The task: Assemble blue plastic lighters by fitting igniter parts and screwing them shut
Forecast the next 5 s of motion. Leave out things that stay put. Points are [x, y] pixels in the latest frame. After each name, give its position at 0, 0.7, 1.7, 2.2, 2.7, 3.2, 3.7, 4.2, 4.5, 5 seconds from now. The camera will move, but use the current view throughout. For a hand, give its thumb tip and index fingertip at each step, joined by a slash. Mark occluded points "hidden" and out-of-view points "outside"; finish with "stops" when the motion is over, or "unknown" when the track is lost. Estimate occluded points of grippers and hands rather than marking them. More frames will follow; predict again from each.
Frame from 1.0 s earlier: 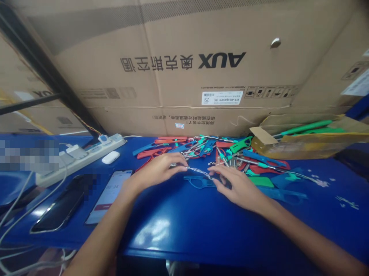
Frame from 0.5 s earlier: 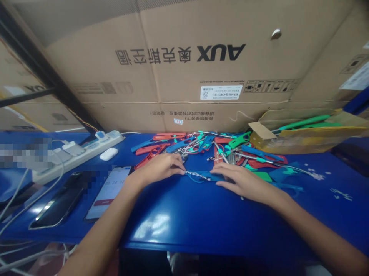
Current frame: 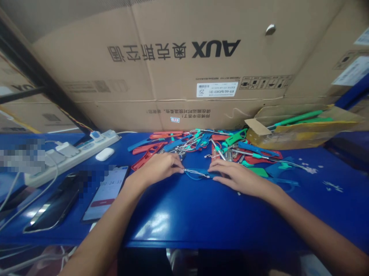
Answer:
left hand: [183, 171]/[182, 173] [189, 175]/[188, 178] [190, 174]/[188, 177] [186, 174]/[186, 177] [187, 173]/[186, 177] [186, 173]/[186, 177] [186, 174]/[187, 177] [186, 175]/[183, 176] [187, 174]/[187, 175] [188, 175]/[188, 176]
right hand: [214, 179]/[207, 174] [213, 179]/[210, 178] stops

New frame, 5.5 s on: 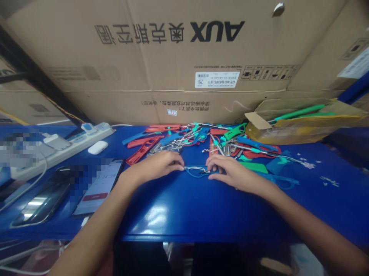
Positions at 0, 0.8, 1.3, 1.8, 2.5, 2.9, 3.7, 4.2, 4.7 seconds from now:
right hand: [209, 177]/[210, 173] [206, 173]/[207, 171] [207, 168]/[207, 170] [207, 173]/[206, 170] [208, 169]/[205, 169] stops

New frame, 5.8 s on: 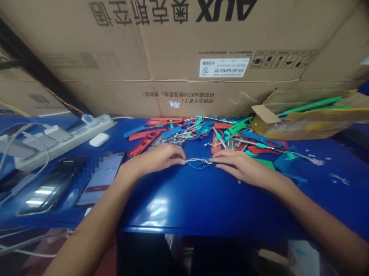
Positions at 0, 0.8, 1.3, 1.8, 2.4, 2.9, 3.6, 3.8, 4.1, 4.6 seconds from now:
metal igniter tube with white wire: [190, 160] [192, 160] [204, 160] [206, 162] [188, 162] [197, 160] [189, 160] stops
left hand: [186, 163]/[186, 164] [186, 163]/[185, 163] [201, 164]/[199, 164] [204, 165]/[200, 163] [192, 156]/[191, 156] [195, 160]/[195, 161] [188, 155]/[189, 156] [186, 161]/[185, 161] stops

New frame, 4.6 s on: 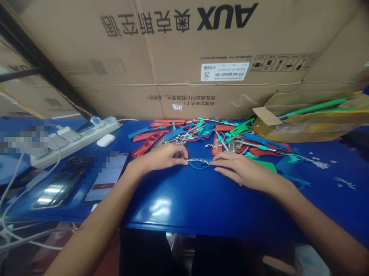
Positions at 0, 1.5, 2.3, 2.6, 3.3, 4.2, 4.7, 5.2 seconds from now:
metal igniter tube with white wire: [191, 159] [189, 156] [189, 156] [189, 156] [189, 156] [196, 159] [197, 159] [199, 160]
small green plastic piece: hidden hidden hidden hidden [197, 158] [199, 162] [201, 162] [203, 162]
left hand: [188, 163]/[186, 161] [187, 143]/[189, 142] [183, 141]/[185, 142] [182, 134]/[187, 124] [195, 153]/[200, 154] [195, 162]/[192, 161] [198, 161]/[195, 161] [201, 161]/[198, 162]
right hand: [216, 170]/[208, 167] [229, 144]/[223, 144] [227, 147]/[220, 146] [215, 162]/[207, 160] [217, 169]/[206, 168] stops

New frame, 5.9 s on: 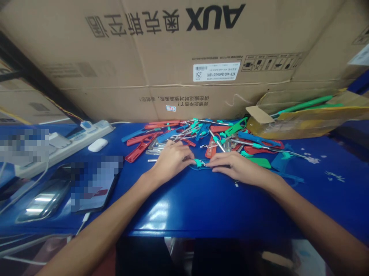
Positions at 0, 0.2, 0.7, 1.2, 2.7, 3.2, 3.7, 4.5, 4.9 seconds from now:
left hand: [196, 162]/[192, 161] [196, 161]/[193, 161] [192, 157]/[197, 160] [194, 156]/[197, 155] [200, 160]/[198, 162] [200, 162]/[198, 163] [200, 164]/[194, 163] [189, 164]/[193, 157] [187, 163]/[189, 164]

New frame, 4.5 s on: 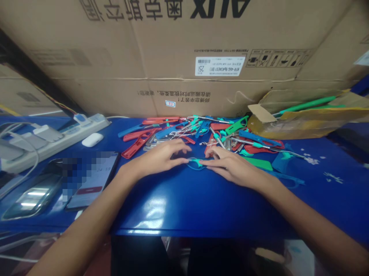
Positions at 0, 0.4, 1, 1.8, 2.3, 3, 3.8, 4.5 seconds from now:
metal igniter tube with white wire: [190, 159] [188, 159] [189, 158] [196, 159] [197, 158] [196, 167] [195, 168] [194, 170]
blue plastic lighter shell: [206, 166] [206, 165] [206, 163] [213, 167] [212, 165] [213, 173] [204, 174] [216, 173]
small green plastic piece: [198, 163] [202, 162] [203, 161] [210, 164] [210, 162] [209, 171] stops
left hand: [189, 162]/[193, 155] [186, 161]/[188, 162] [184, 161]/[185, 164] [190, 160]/[193, 165] [192, 160]/[194, 164] [192, 171]/[189, 171] stops
right hand: [209, 167]/[197, 166] [209, 170]/[201, 164] [208, 167]/[199, 159] [204, 172]/[204, 160] [205, 170]/[203, 160] [217, 164]/[216, 168] [203, 168]/[202, 170] [203, 171]/[206, 170]

